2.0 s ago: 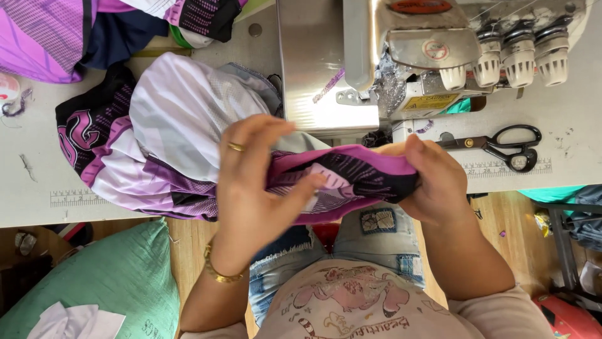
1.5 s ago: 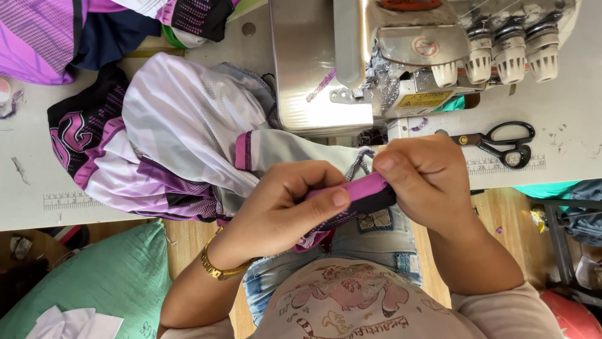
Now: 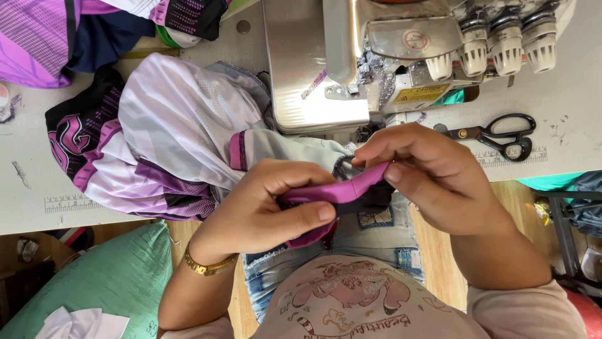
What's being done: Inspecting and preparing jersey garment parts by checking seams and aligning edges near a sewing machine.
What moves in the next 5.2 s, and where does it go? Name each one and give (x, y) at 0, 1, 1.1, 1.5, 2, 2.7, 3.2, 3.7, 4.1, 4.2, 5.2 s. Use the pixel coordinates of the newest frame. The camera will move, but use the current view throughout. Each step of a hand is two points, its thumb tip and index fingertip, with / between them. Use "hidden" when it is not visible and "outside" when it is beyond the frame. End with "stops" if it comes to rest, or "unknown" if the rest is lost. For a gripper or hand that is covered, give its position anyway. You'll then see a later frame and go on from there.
purple, white and black jersey: (202, 151) (206, 151) (205, 151) (205, 151) (205, 153) (205, 158) (199, 155) (201, 151) (195, 148) (191, 151) (214, 139)
left hand: (336, 211)/(338, 209) (353, 191)/(327, 216) (354, 190)/(332, 215) (347, 182)/(321, 206) (329, 153)/(324, 178) (381, 210)/(366, 175) (341, 224)/(318, 236) (102, 104)/(69, 102) (322, 183)/(312, 152) (318, 171)/(327, 140) (328, 162)/(339, 165)
right hand: (387, 168)/(360, 155) (363, 203)/(373, 193) (362, 203)/(371, 191) (382, 201)/(375, 183) (399, 218)/(398, 231) (361, 167)/(410, 188) (422, 180)/(431, 176) (412, 151)/(412, 147) (354, 155)/(348, 161) (349, 165)/(351, 166) (359, 159)/(357, 163)

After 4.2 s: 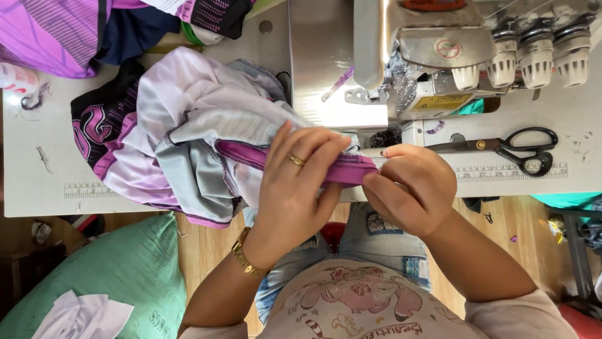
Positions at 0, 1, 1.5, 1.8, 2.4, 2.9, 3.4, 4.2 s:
purple, white and black jersey: (212, 146) (235, 135) (235, 136) (231, 139) (230, 140) (228, 139) (225, 142) (221, 142)
left hand: (334, 173)/(345, 143) (346, 165)/(356, 168) (352, 168)/(358, 167) (349, 165)/(356, 166) (363, 172)/(373, 165) (364, 168)/(370, 164) (369, 167)/(365, 174) (352, 170)/(360, 161)
right hand: (365, 169)/(368, 170) (377, 164)/(374, 167) (395, 167)/(385, 163) (410, 160)/(405, 163) (397, 160)/(397, 167) (389, 168)/(386, 166) (388, 177)/(380, 191) (396, 180)/(400, 184)

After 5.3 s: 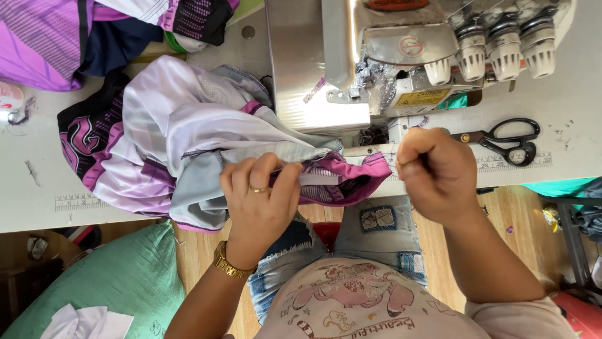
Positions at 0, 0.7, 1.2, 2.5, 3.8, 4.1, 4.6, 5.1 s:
left hand: (289, 170)/(293, 165) (305, 164)/(314, 143) (316, 198)/(290, 212) (331, 175)/(319, 205) (335, 150)/(326, 185) (339, 178)/(339, 180) (331, 202)/(308, 208) (325, 193)/(315, 198)
right hand: (402, 158)/(404, 160) (356, 150)/(386, 180) (394, 134)/(421, 177) (372, 162)/(364, 149) (373, 213)/(371, 222) (352, 163)/(358, 167) (408, 151)/(417, 170) (363, 185)/(352, 180)

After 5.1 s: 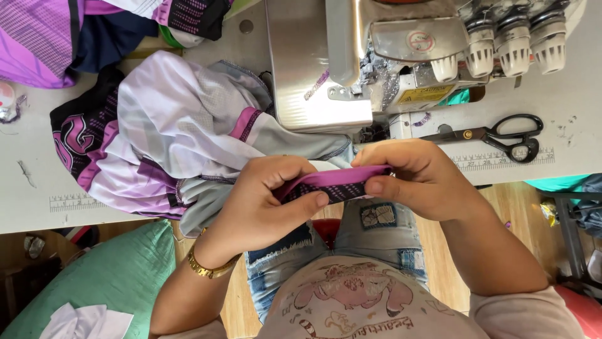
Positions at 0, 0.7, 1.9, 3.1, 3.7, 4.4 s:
purple, white and black jersey: (202, 148) (210, 150) (208, 151) (203, 150) (216, 144) (204, 146)
left hand: (328, 192)/(318, 198) (333, 215)/(331, 209) (348, 194)/(349, 182) (312, 192)/(291, 159) (235, 125)/(200, 97) (300, 181)/(308, 175)
right hand: (367, 184)/(356, 179) (358, 201)/(360, 200) (372, 190)/(368, 185) (443, 146)/(448, 155) (409, 146)/(413, 150) (402, 149)/(405, 148)

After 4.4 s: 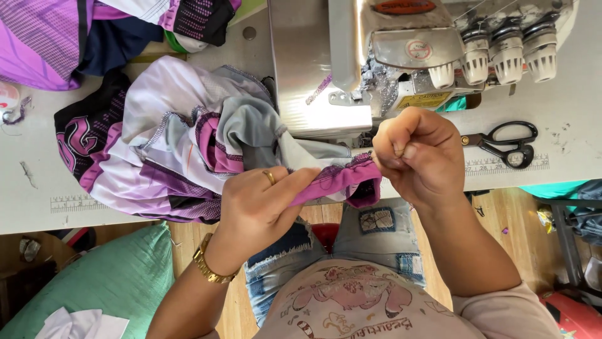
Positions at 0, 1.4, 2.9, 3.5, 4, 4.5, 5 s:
left hand: (301, 184)/(310, 178) (307, 182)/(296, 169) (308, 187)/(310, 214) (329, 172)/(326, 206) (322, 162)/(302, 192) (322, 152)/(334, 163) (350, 203)/(339, 195)
right hand: (401, 154)/(404, 152) (335, 149)/(370, 172) (367, 171)/(357, 182) (343, 179)/(345, 183) (417, 218)/(417, 229) (351, 185)/(356, 185) (343, 173)/(382, 197)

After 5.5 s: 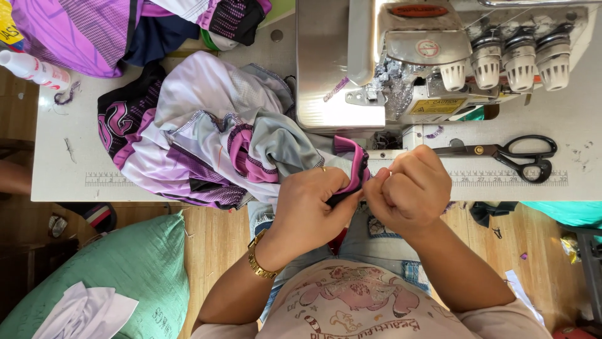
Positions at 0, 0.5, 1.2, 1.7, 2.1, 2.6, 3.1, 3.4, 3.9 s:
left hand: (356, 189)/(341, 201) (343, 200)/(332, 197) (329, 189)/(343, 187) (335, 179)/(344, 181) (349, 184)/(346, 187) (332, 185)/(327, 180) (305, 147)/(324, 141) (301, 144)/(305, 128) (280, 121)/(285, 118)
right hand: (390, 167)/(397, 204) (395, 186)/(409, 186) (344, 181)/(342, 170) (392, 162)/(384, 160) (399, 158)/(412, 179) (368, 187)/(360, 174) (379, 166)/(373, 161) (384, 160)/(375, 156) (384, 176)/(366, 171)

